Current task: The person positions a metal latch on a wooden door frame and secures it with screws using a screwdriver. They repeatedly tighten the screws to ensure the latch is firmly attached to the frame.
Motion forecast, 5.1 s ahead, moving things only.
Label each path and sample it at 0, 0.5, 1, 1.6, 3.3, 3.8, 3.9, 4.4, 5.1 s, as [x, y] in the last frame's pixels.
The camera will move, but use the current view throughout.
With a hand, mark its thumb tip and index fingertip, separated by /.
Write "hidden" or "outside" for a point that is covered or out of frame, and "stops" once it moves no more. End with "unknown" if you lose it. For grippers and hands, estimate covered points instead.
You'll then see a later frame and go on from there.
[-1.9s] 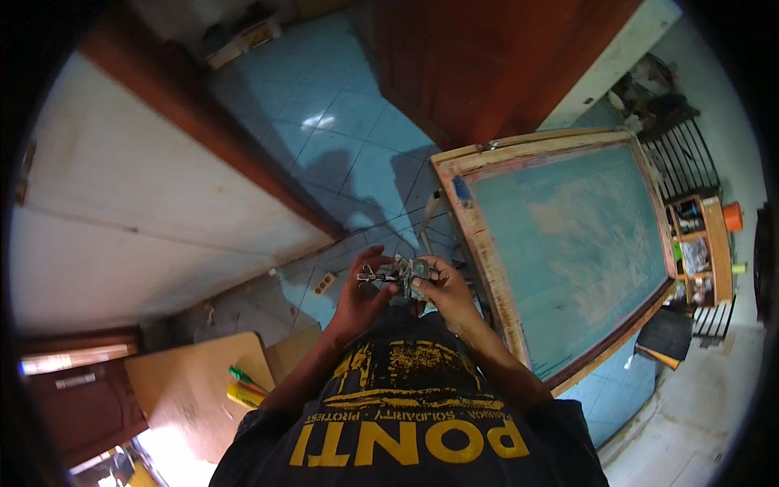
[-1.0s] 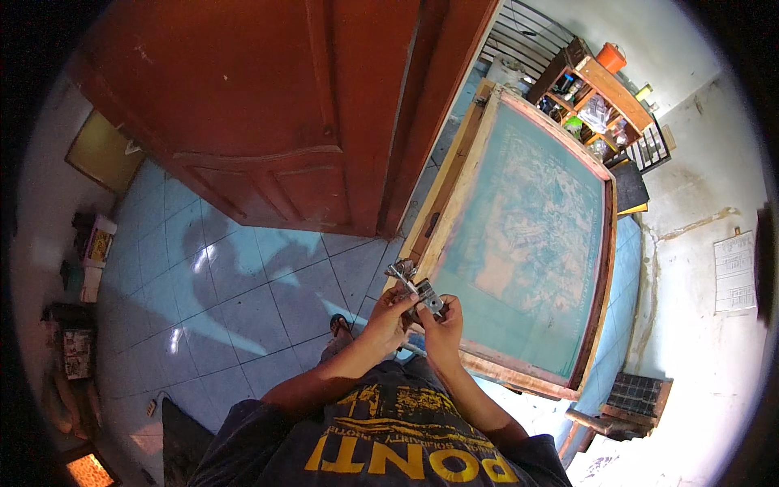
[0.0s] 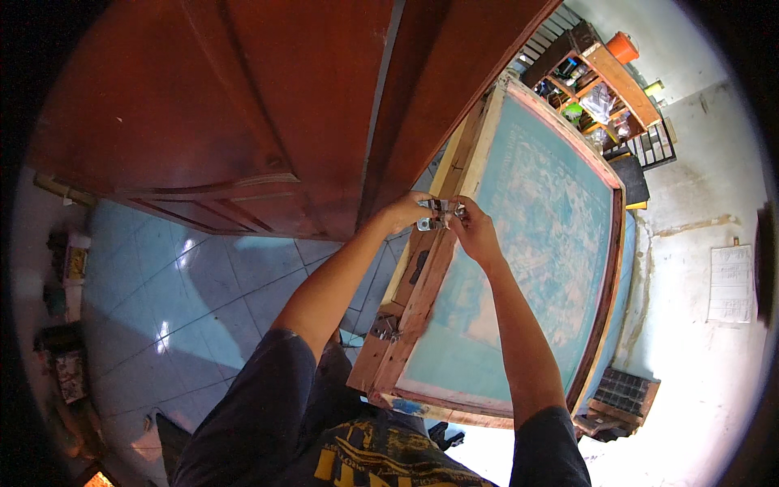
silver metal hinge clamp: [439, 212] [439, 178] [439, 179] [435, 182] [446, 186] [447, 182] [449, 183] [443, 179] [443, 179]
left hand: [438, 217]/[443, 208] [434, 183]/[433, 183] [430, 185]/[425, 192] [431, 190]/[417, 181] [437, 200]/[430, 181] [436, 192]/[428, 175] [436, 193]/[428, 175] [435, 195]/[434, 171] [403, 234]/[397, 218]
right hand: [451, 217]/[455, 202] [460, 173]/[459, 181] [453, 175]/[457, 176] [450, 191]/[454, 175] [485, 222]/[487, 206] [491, 317]/[496, 301] [492, 325]/[497, 310] [488, 372]/[493, 357] [485, 380]/[492, 365]

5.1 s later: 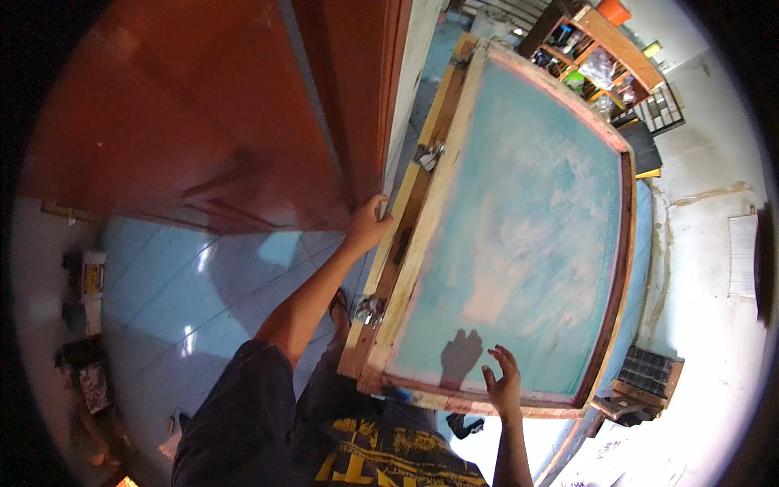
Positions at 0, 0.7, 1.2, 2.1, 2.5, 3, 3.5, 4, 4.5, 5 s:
left hand: [391, 215]/[385, 199] [323, 404]/[318, 405] [346, 393]/[344, 394] [361, 413]/[359, 410] [390, 426]/[389, 422] outside/[417, 482] outside/[412, 484] outside/[419, 486] stops
right hand: [485, 367]/[492, 350] [472, 431]/[471, 428] [493, 446]/[492, 443] [488, 421]/[483, 408] [512, 424]/[502, 421] [428, 418]/[424, 409] [469, 165]/[474, 155] [460, 133]/[450, 122] [442, 125]/[445, 117] [441, 130]/[445, 119]

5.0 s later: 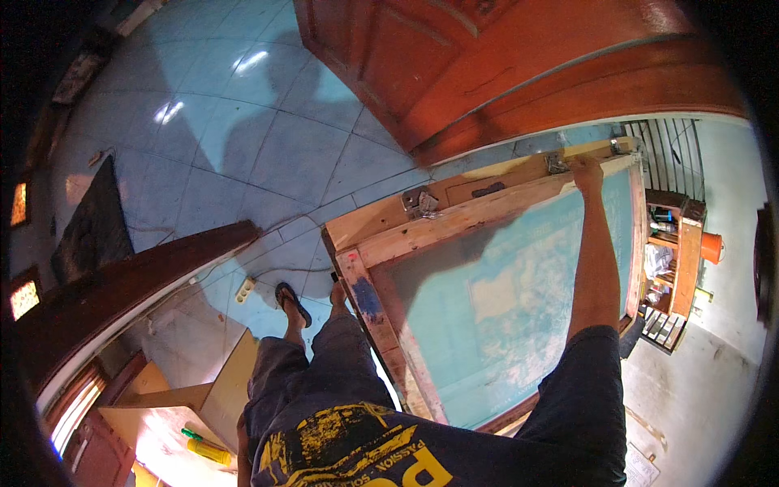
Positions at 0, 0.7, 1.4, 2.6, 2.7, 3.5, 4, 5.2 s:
metal hinge clamp with dark screw: [420, 203] [420, 203] [420, 203] [422, 222] [417, 223] [411, 221] stops
left hand: [255, 413]/[259, 410] [244, 404]/[247, 399] [220, 245]/[221, 233] [396, 215]/[423, 218] [398, 215]/[419, 219] [402, 208]/[419, 215] stops
right hand: [569, 160]/[577, 158] [577, 172]/[572, 159] [544, 229]/[548, 219] [422, 239]/[435, 231] [425, 241]/[437, 234] [424, 236]/[453, 247] [424, 240]/[448, 248] [414, 234]/[465, 252]

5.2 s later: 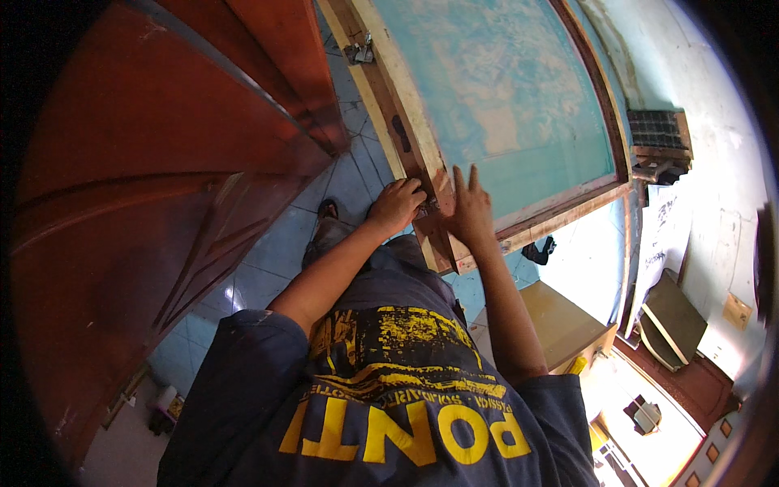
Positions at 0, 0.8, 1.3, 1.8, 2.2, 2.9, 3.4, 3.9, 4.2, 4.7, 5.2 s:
left hand: [414, 209]/[422, 197] [414, 209]/[421, 197] [414, 209]/[420, 195] [414, 209]/[422, 194] [414, 208]/[420, 195] [413, 210]/[419, 197] [417, 212]/[419, 192] [424, 213]/[420, 198] [429, 212]/[421, 201] [433, 210]/[424, 201] [426, 208]/[432, 195]
right hand: [441, 208]/[460, 166] [451, 207]/[469, 162] [465, 184]/[472, 151] [445, 201]/[460, 190] [457, 201]/[462, 178] [454, 207]/[460, 168] [452, 218]/[461, 193] [431, 232]/[436, 225] [429, 230]/[435, 224] stops

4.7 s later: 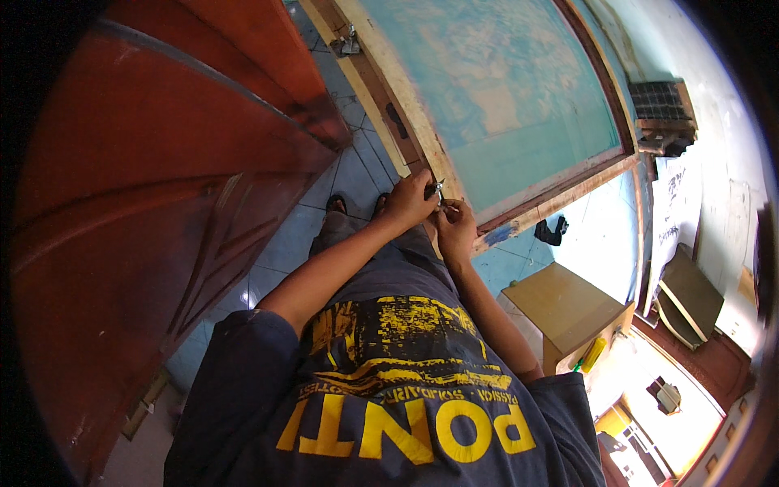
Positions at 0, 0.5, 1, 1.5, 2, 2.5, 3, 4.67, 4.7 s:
right hand: [438, 209]/[445, 203] [435, 210]/[442, 205] [436, 206]/[451, 196] [460, 185]/[466, 173] [449, 201]/[458, 170] [456, 195]/[461, 167] [437, 216]/[452, 181] [432, 200]/[451, 172] [432, 200]/[452, 171]

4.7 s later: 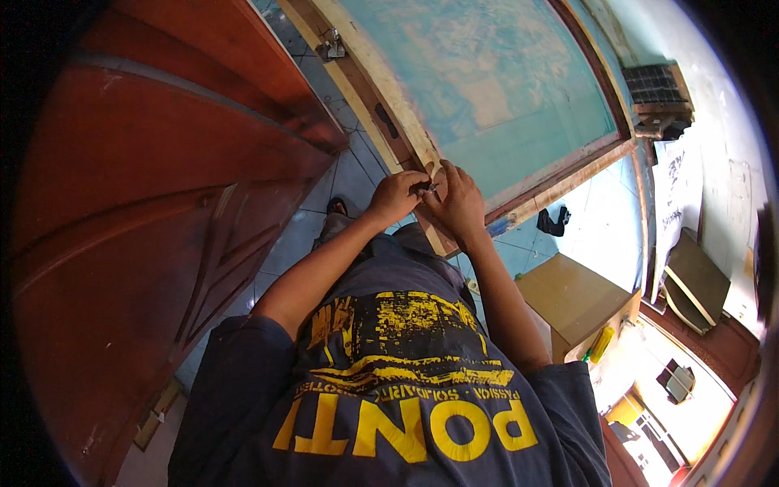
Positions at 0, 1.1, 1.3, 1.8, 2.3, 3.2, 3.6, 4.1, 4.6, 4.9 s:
right hand: [426, 195]/[444, 164] [451, 182]/[456, 178] [449, 178]/[452, 178] [445, 188]/[448, 175] [451, 176]/[454, 173] [426, 207]/[444, 189] stops

